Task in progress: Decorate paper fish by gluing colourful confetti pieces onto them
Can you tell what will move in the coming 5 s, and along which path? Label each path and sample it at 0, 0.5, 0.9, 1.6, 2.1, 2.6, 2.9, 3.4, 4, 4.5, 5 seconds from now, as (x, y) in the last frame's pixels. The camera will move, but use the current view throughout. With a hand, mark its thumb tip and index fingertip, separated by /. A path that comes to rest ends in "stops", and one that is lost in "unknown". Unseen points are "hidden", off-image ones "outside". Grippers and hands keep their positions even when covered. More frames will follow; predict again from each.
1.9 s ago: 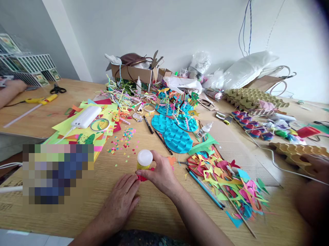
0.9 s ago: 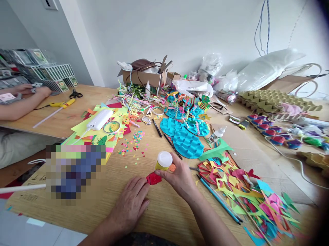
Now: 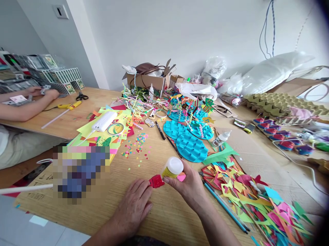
white glue bottle with yellow label: (172, 169) (173, 169) (177, 168) (165, 168) (165, 169) (166, 173) (164, 170) (163, 170) (187, 160) (172, 163) (165, 150)
left hand: (148, 201)/(154, 190) (149, 201)/(154, 189) (150, 201)/(153, 190) (150, 201)/(153, 190) (150, 200)/(153, 189) (149, 200)/(153, 189) (149, 201)/(153, 190) (149, 201)/(153, 190) (149, 189)/(154, 184) (163, 178)/(163, 159) (166, 156)/(164, 146)
right hand: (165, 176)/(169, 169) (165, 175)/(170, 169) (167, 175)/(172, 167) (156, 176)/(163, 168) (156, 178)/(162, 170) (156, 183)/(163, 174) (156, 179)/(162, 170) (156, 179)/(162, 169) (191, 158)/(187, 156) (179, 157)/(173, 159) (187, 163)/(180, 162)

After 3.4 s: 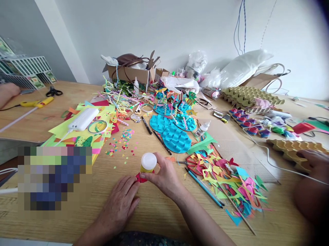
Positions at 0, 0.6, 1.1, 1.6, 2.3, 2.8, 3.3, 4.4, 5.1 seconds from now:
white glue bottle with yellow label: (148, 164) (170, 152) (156, 157) (149, 144) (160, 136) stops
left hand: (136, 196)/(141, 184) (135, 185)/(140, 179) (149, 172)/(148, 154) (151, 150)/(149, 141) (162, 142)/(160, 135) (163, 143)/(161, 135) (117, 134)/(120, 136) (114, 137)/(114, 141) (117, 136)/(115, 137)
right hand: (141, 174)/(147, 163) (175, 149)/(172, 148) (163, 150)/(158, 152) (171, 155)/(165, 154) (173, 157)/(171, 157) (174, 157)/(171, 156) (174, 158)/(171, 158) (173, 159)/(170, 158) (172, 159)/(168, 160)

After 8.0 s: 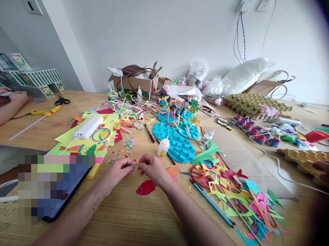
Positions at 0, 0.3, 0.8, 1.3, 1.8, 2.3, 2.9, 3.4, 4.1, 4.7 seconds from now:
blue confetti piece: (135, 166) (135, 167) (137, 170) (141, 173) (146, 178) (144, 184) stops
left hand: (136, 167)/(133, 170) (135, 168)/(133, 171) (139, 170)/(136, 174) (143, 173)/(140, 177) (133, 186)/(136, 189) (135, 197)/(144, 196) stops
right hand: (141, 166)/(137, 167) (142, 164)/(141, 166) (143, 168)/(139, 170) (146, 174)/(142, 176) (149, 178)/(146, 181) (148, 184)/(145, 187) (146, 183)/(144, 186) (146, 184)/(145, 186) (149, 182)/(146, 185) (149, 184)/(147, 190)

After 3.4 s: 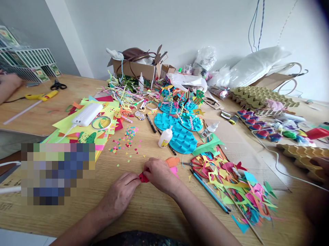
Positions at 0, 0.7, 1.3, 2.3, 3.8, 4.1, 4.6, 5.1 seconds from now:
left hand: (137, 184)/(143, 184) (137, 183)/(144, 183) (137, 184)/(144, 183) (136, 183)/(144, 183) (136, 184)/(144, 183) (136, 183)/(143, 183) (136, 183)/(145, 184) (131, 158)/(137, 158)
right hand: (147, 172)/(146, 174) (150, 171)/(147, 173) (150, 173)/(148, 178) (149, 174)/(147, 179) (150, 173)/(147, 179) (150, 174)/(146, 180) (151, 168)/(147, 170) (159, 167)/(155, 169)

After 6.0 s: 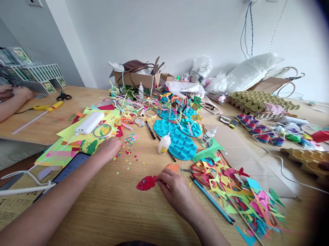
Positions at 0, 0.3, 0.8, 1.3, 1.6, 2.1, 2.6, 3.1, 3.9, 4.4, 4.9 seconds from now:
teal-green confetti piece: hidden hidden (127, 150) (143, 171) (144, 173) (146, 177) (146, 179) (147, 184) (144, 186) stops
left hand: (119, 146)/(119, 148) (119, 146)/(120, 148) (127, 151)/(125, 154) (142, 171)/(139, 175) (143, 174)/(142, 177) (144, 176)/(144, 179) (145, 178)/(143, 182) (135, 185)/(137, 190) (135, 191)/(144, 191) stops
right hand: (159, 181)/(155, 184) (159, 181)/(156, 185) (158, 179)/(153, 182) (146, 173)/(144, 174) (148, 175)/(145, 178) (150, 177)/(146, 180) (151, 179)/(147, 183) (151, 184)/(147, 187) (149, 185)/(147, 190) (149, 185)/(148, 187) (152, 184)/(147, 185)

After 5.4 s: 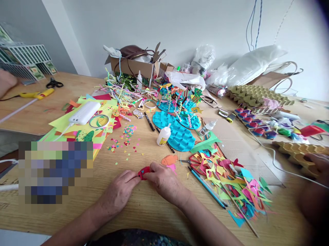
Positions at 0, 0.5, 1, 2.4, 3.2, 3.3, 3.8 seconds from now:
right hand: (150, 178)/(144, 179) (151, 179)/(144, 180) (151, 178)/(145, 180) (148, 179)/(142, 185) (149, 179)/(141, 182) (149, 179)/(141, 182) (157, 171)/(150, 170)

